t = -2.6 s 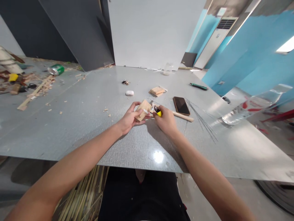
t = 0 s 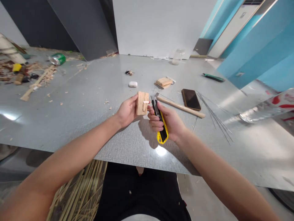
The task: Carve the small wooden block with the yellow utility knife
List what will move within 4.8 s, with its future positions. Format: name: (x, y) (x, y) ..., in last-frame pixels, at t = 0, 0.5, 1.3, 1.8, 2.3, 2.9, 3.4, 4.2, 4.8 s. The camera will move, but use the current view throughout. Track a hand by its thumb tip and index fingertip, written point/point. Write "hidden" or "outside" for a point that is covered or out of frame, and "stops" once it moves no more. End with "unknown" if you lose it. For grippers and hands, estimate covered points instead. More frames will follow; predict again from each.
small wooden block with white strip: (143, 103) (143, 106) (138, 102) (142, 109) (144, 110) (144, 109) (143, 104) (138, 99) (139, 99)
yellow and black utility knife: (159, 122) (154, 126) (158, 122) (155, 114) (156, 111) (158, 112) (160, 109) (158, 119) (155, 124)
left hand: (140, 93)/(149, 100) (139, 97)/(151, 101) (138, 93)/(139, 93) (142, 103)/(142, 104) (145, 105)/(143, 105) (143, 106)/(142, 105) (141, 102)/(138, 100) (144, 105)/(147, 97) (154, 107)/(149, 99)
right hand: (155, 101)/(154, 112) (147, 107)/(146, 118) (151, 103)/(151, 113) (155, 113)/(154, 116) (155, 111)/(155, 115) (153, 112)/(154, 113) (157, 109)/(159, 114) (150, 107)/(150, 115) (146, 110)/(149, 118)

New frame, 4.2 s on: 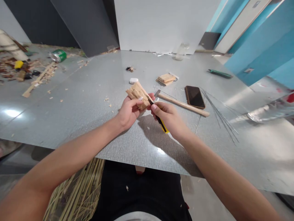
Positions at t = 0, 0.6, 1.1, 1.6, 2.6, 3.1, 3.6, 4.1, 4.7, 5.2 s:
small wooden block with white strip: (138, 96) (139, 96) (134, 93) (128, 89) (130, 90) (126, 88) (126, 87) (130, 89) (136, 91) (140, 94)
yellow and black utility knife: (158, 118) (155, 123) (149, 120) (148, 113) (155, 107) (158, 107) (154, 108) (150, 109) (153, 120) (154, 123)
left hand: (144, 103)/(147, 95) (154, 105)/(150, 97) (151, 100)/(142, 92) (146, 95)/(134, 87) (146, 95)/(137, 89) (142, 92)/(132, 86) (143, 92)/(132, 83) (149, 98)/(126, 80) (153, 102)/(133, 83) (155, 103)/(138, 85)
right hand: (150, 104)/(150, 113) (145, 108)/(149, 116) (142, 115)/(145, 116) (145, 111)/(148, 113) (155, 101)/(154, 104) (151, 104)/(153, 103) unknown

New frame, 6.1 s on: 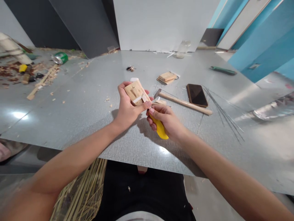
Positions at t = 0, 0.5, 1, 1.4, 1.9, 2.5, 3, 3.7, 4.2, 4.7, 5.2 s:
small wooden block with white strip: (137, 93) (139, 93) (138, 96) (136, 94) (137, 96) (138, 95) (140, 97) stops

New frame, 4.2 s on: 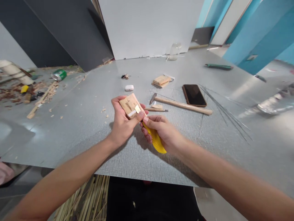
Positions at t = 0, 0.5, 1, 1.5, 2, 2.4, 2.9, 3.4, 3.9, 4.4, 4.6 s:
right hand: (139, 117)/(145, 127) (140, 118)/(145, 128) (138, 118)/(145, 128) (139, 115)/(145, 126) (141, 118)/(146, 128) (142, 117)/(143, 129) (141, 116)/(143, 129) (143, 118)/(144, 131) (145, 120)/(145, 131) (144, 118)/(145, 129) (144, 116)/(145, 128)

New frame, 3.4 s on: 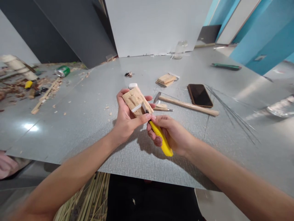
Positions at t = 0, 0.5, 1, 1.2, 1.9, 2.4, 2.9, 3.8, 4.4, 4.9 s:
small wooden block with white strip: (137, 103) (136, 103) (139, 105) (138, 104) (137, 108) (141, 110) (142, 107) (141, 109) stops
yellow and black utility knife: (159, 136) (159, 138) (158, 137) (158, 136) (169, 119) (166, 121) (161, 122) (159, 121) (168, 126) (160, 126)
left hand: (153, 116)/(132, 94) (154, 118)/(132, 95) (154, 115)/(134, 98) (154, 113)/(134, 97) (147, 106)/(132, 99) (149, 111)/(139, 102) (152, 115)/(145, 102) (158, 117)/(142, 99) (159, 121)/(144, 100) (158, 112)/(140, 99)
right hand: (148, 117)/(149, 130) (149, 119)/(151, 131) (148, 117)/(150, 129) (148, 115)/(149, 127) (166, 98)/(163, 110) (156, 103)/(159, 118) (151, 111)/(158, 122) (153, 113)/(159, 125) (153, 116)/(159, 127) (151, 112)/(154, 124)

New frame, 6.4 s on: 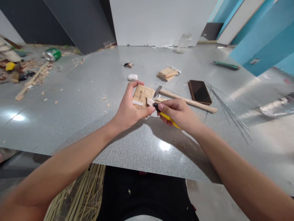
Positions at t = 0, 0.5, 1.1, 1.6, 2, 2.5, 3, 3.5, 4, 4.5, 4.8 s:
small wooden block with white strip: (143, 99) (144, 100) (142, 102) (143, 101) (143, 102) (142, 102) (141, 103) (138, 99) (139, 94) (139, 97) (140, 96)
yellow and black utility knife: (165, 116) (164, 116) (160, 113) (164, 117) (165, 118) (164, 117) (161, 120) (168, 113) (163, 119) (168, 115) (168, 116)
left hand: (160, 111)/(144, 87) (161, 111)/(145, 88) (161, 107)/(144, 92) (163, 112)/(145, 93) (160, 114)/(146, 93) (160, 113)/(145, 92) (160, 101)/(144, 91) (146, 97)/(136, 86) (143, 95)/(132, 84) (140, 88)/(134, 88) (139, 94)/(135, 88)
right hand: (153, 103)/(163, 117) (153, 105)/(161, 119) (155, 103)/(161, 117) (156, 108)/(163, 121) (156, 108)/(163, 121) (155, 108)/(163, 121) (155, 99)/(157, 113) (165, 92)/(163, 103) (155, 101)/(156, 110) (157, 99)/(161, 106) (153, 100)/(160, 108)

